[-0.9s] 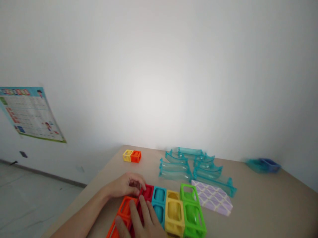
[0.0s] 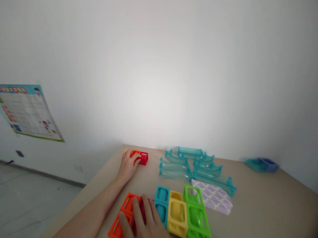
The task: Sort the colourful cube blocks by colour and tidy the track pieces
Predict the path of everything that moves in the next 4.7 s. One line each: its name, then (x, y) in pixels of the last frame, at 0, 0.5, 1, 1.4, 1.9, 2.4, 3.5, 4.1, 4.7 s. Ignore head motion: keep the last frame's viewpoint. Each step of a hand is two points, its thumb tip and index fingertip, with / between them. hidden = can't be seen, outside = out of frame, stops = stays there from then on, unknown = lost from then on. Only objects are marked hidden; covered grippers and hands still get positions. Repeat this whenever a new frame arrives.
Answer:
yellow cube block: (177, 217) (177, 217) (174, 202) (154, 171) (137, 168) (139, 165) stops
blue cube block: (162, 195) (162, 195) (162, 195) (162, 195) (162, 195) (162, 195) (127, 157) (127, 164) (127, 164)
red cube block: (142, 208) (142, 208) (142, 208) (142, 208) (142, 208) (142, 208) (142, 208) (142, 208) (147, 214)
left hand: (139, 159)/(141, 156) (153, 184)/(159, 183) (170, 227)/(174, 221) (151, 179)/(146, 176) (139, 172)/(135, 172) (143, 173)/(146, 171) (132, 157)/(127, 162) (139, 171)/(137, 172) (153, 221)/(147, 210)
right hand: (125, 222)/(124, 212) (123, 222)/(121, 210) (158, 220)/(158, 202) (182, 235)/(180, 207) outside/(175, 205) outside/(168, 197) outside/(158, 186) outside/(165, 209) outside/(173, 220)

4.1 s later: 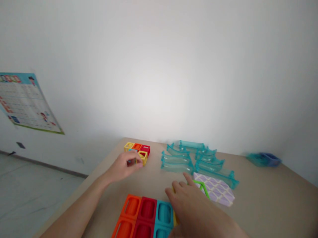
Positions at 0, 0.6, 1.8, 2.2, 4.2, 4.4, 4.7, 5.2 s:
red cube block: (148, 210) (149, 205) (124, 152) stops
green cube block: (202, 189) (202, 189) hidden (201, 193) (131, 161) stops
left hand: (141, 164)/(139, 164) (157, 211)/(150, 201) (141, 163)/(141, 163) (151, 207)/(163, 197) (137, 166)/(127, 163) (137, 165)/(129, 163) (137, 163)/(131, 161) (162, 214)/(162, 203)
right hand: outside/(167, 200) outside/(175, 210) (169, 235)/(173, 204) (205, 223)/(198, 192) (169, 207)/(164, 188) (163, 225)/(169, 207) (163, 230)/(170, 210) (162, 231)/(163, 202)

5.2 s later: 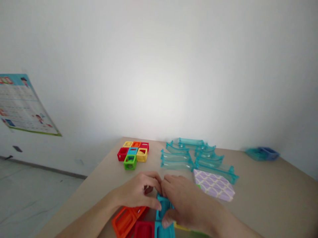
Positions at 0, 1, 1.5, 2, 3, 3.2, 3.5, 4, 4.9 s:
blue cube block: (163, 206) (138, 162) stops
orange cube block: (140, 210) (141, 202) (149, 184) (119, 160) stops
green cube block: hidden hidden hidden hidden (205, 215) (200, 212) (194, 212) (161, 183) (135, 175)
orange cube block: (124, 222) (124, 221) (129, 215) stops
left hand: (163, 212)/(163, 201) (147, 211)/(144, 203) (154, 178)/(150, 183) (120, 153)/(116, 159) (146, 206)/(149, 208) (143, 205)/(161, 193) (141, 213)/(175, 195) (156, 195)/(160, 166) (137, 166)/(124, 173)
right hand: (164, 229)/(164, 200) (164, 228)/(160, 193) (165, 226)/(152, 206) (164, 224)/(151, 195) (183, 187)/(179, 169) outside/(196, 201) outside/(195, 212) (166, 181)/(167, 183) (157, 192)/(152, 186)

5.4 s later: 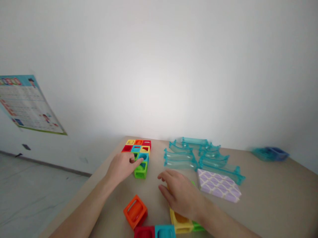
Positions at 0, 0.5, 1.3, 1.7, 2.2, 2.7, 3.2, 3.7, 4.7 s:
green cube block: (141, 170) (146, 166) stops
yellow cube block: hidden (174, 193) (147, 166) (131, 162) (134, 168) (135, 164) stops
orange cube block: (136, 212) (136, 212) (136, 212) (136, 212) (136, 212) (131, 208) (125, 199) (134, 183) (146, 172)
green cube block: (191, 192) (187, 191) (183, 194) (182, 194) (182, 194) (182, 194) (182, 189) (182, 189) (180, 189)
yellow cube block: (181, 221) (181, 221) (181, 221) (181, 221) (181, 221) (181, 221) (181, 221) (181, 221) (170, 213)
green cube block: (198, 227) (198, 227) (190, 222) (189, 221) (189, 221) (188, 221) (186, 208) (186, 208) (188, 213)
red cube block: (145, 233) (145, 233) (145, 233) (145, 233) (145, 233) (145, 233) (127, 227) (129, 227) (132, 228)
blue cube block: (165, 232) (165, 232) (165, 232) (165, 232) (165, 232) (165, 232) (145, 220) (146, 221) (152, 228)
left hand: (142, 158)/(131, 166) (164, 202)/(174, 189) (148, 165)/(147, 168) (127, 166)/(124, 168) (127, 181)/(124, 181) (136, 199)/(141, 186) (135, 200)/(129, 192) (139, 176)/(125, 178) (164, 208)/(174, 201)
right hand: (164, 184)/(160, 181) (188, 206)/(179, 191) (184, 209)/(172, 188) (183, 208)/(173, 189) (183, 208)/(172, 188) (182, 206)/(173, 187) outside/(127, 225) (135, 236)/(129, 222) (188, 206)/(183, 189)

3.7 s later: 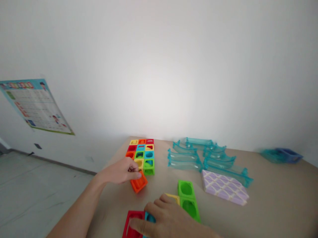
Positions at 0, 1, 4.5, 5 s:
orange cube block: (139, 182) (149, 169) stops
green cube block: (186, 190) (184, 190) (130, 162) (130, 162)
yellow cube block: (173, 198) (174, 213) (173, 206) (169, 192)
green cube block: (190, 210) (193, 215) (186, 209) (193, 224)
red cube block: (133, 225) (136, 226) (136, 226) (179, 236)
blue cube block: (150, 220) (156, 227) (156, 227) (180, 217)
left hand: (143, 175)/(129, 177) (168, 208)/(178, 201) (166, 204)/(169, 207) (167, 201)/(164, 201)
right hand: (139, 235)/(133, 220) (192, 207)/(187, 190) (189, 192)/(184, 195) (194, 203)/(186, 207)

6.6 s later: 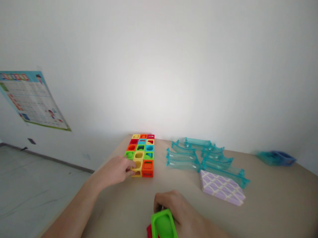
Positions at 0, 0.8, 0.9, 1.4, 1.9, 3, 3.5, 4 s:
yellow cube block: (137, 168) (137, 168) (136, 168) (136, 168) (136, 168) (136, 168) (133, 166) (136, 161)
green cube block: (164, 225) (148, 181) (130, 160) (126, 169) (125, 167) (125, 167) (123, 162) hidden
red cube block: (150, 231) (159, 200) (160, 197) (159, 195) (153, 196) (121, 183) (120, 178) hidden
blue cube block: hidden (169, 190) (169, 194) (168, 194) (166, 196) (157, 198) (141, 190) (133, 175)
left hand: (134, 171)/(131, 174) (150, 185)/(149, 174) (136, 159)/(132, 157) (133, 158)/(123, 168) (157, 208)/(162, 187) (128, 172)/(126, 164) (128, 167)/(126, 157) unknown
right hand: (159, 227)/(161, 223) (160, 186)/(163, 191) (159, 187)/(162, 192) (161, 187)/(162, 192) (170, 197)/(160, 176) (162, 210)/(151, 180) (145, 200)/(143, 190) (135, 180)/(143, 158)

